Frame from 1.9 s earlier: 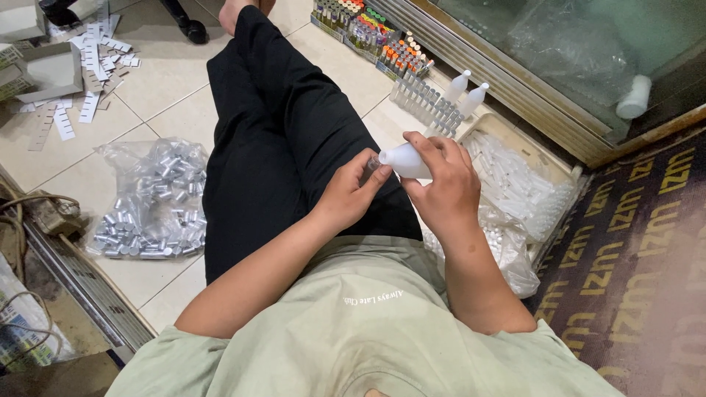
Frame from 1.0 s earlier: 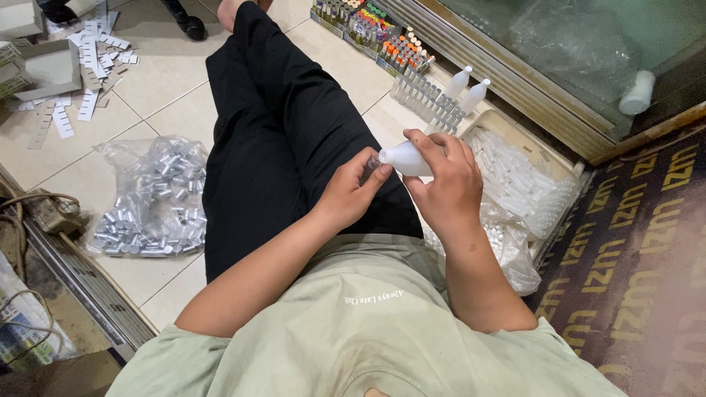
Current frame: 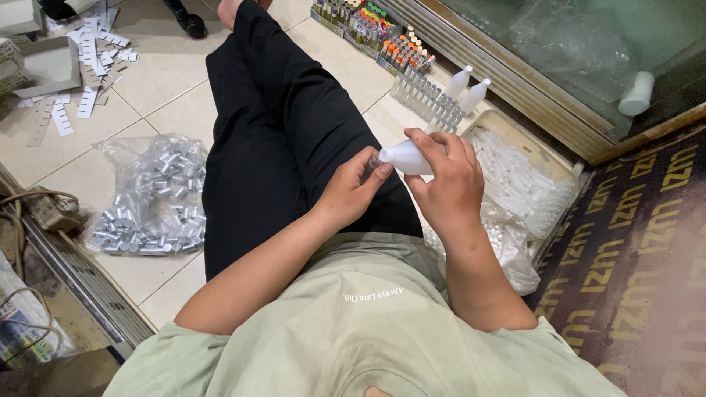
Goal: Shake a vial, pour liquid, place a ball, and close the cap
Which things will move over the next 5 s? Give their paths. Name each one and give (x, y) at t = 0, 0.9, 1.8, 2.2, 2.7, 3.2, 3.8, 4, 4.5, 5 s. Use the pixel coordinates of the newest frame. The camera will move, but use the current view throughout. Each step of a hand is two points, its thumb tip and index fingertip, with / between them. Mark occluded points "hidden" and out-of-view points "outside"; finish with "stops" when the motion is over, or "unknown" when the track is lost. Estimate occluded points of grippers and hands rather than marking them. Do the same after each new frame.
translucent white plastic bottle: (409, 158) (410, 158) (408, 158) (408, 159) (408, 161) (438, 154) (450, 146) (433, 153) stops
left hand: (388, 161)/(382, 175) (387, 162)/(382, 175) (387, 162)/(382, 177) (387, 163)/(382, 176) (388, 161)/(382, 176) (393, 182)/(390, 174) (383, 173)/(391, 176) (379, 169)/(384, 173) stops
right hand: (411, 170)/(408, 132) (411, 171)/(409, 133) (411, 172)/(409, 133) (410, 173)/(409, 134) (404, 174)/(404, 132) (398, 170)/(416, 127) (415, 153)/(436, 132) (407, 161)/(426, 143) (403, 169)/(419, 151) (409, 166)/(423, 147)

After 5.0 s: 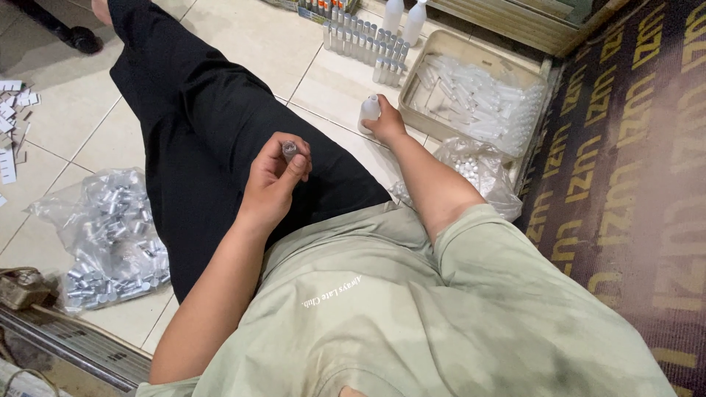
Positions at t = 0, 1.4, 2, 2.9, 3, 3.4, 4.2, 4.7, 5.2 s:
small clear glass vial: (289, 151) (299, 159) (302, 157) (309, 164) (308, 163) (310, 168) hidden hidden hidden
left hand: (302, 151)/(306, 154) (312, 157)/(315, 156) (313, 158)/(320, 158) (321, 166)/(328, 163) (320, 165)/(328, 161) (322, 169)/(331, 157) (318, 171)/(326, 168) (317, 171)/(325, 171) (323, 172)/(325, 177)
right hand: (362, 123)/(372, 97) (455, 171)/(458, 172) (382, 114)/(362, 98) (307, 159)/(306, 150) (310, 160)/(307, 152) (314, 165)/(314, 163) (302, 171)/(313, 163) (299, 170)/(311, 159) (310, 170)/(316, 161)

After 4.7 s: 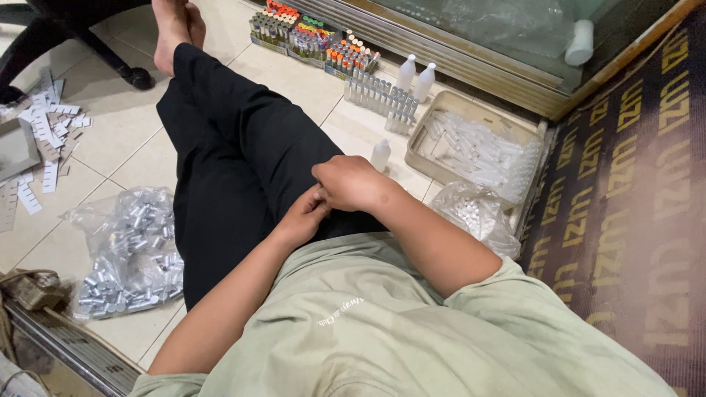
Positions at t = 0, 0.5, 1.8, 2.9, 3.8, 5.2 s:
left hand: (331, 200)/(338, 200) (336, 200)/(338, 205) (331, 201)/(339, 199) (318, 187)/(322, 192) (320, 189)/(328, 187) (321, 188)/(330, 182)
right hand: (317, 194)/(328, 186) (327, 194)/(332, 188) (317, 195)/(326, 191) (312, 191)/(309, 175) (309, 192)/(305, 170) (316, 184)/(314, 174)

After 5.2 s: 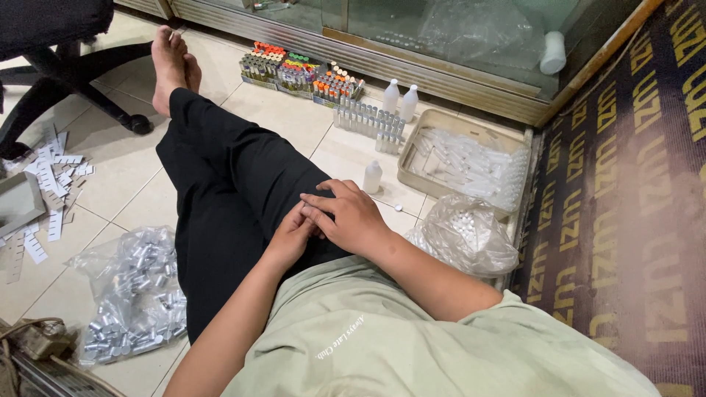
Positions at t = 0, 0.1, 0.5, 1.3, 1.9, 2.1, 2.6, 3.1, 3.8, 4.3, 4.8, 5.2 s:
right hand: (307, 209)/(306, 199) (308, 208)/(306, 197) (307, 210)/(306, 200) (307, 208)/(305, 199) (312, 205)/(309, 201) (312, 204)/(310, 200) (314, 203)/(311, 199) (309, 203)/(307, 200) (310, 203)/(309, 201) (310, 205)/(309, 203) (318, 197)/(317, 198) (312, 206)/(302, 198)

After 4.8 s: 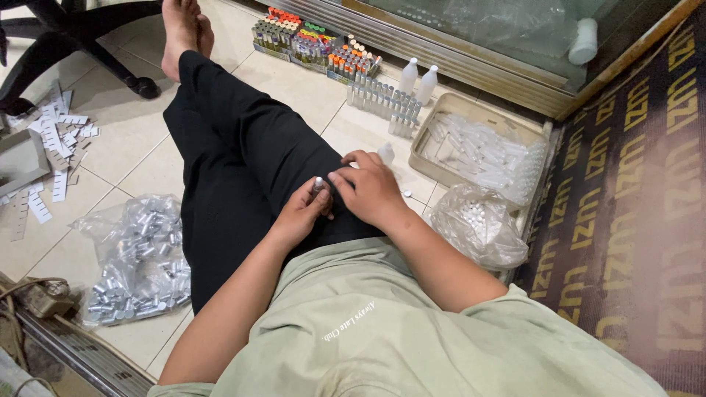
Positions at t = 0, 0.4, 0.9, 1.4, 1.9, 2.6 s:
small clear glass vial: (318, 189) (320, 189) (343, 174) (341, 180) stops
white roller ball insert: (319, 180) (321, 180) (339, 163) (337, 170) stops
left hand: (328, 189)/(333, 196) (332, 194)/(334, 191) (207, 190)/(201, 176) (177, 270)/(166, 266) (168, 275)/(163, 278) (132, 228)/(128, 238)
right hand: (332, 176)/(330, 176) (325, 185)/(315, 175) (343, 167)/(336, 168) (328, 180)/(327, 182) stops

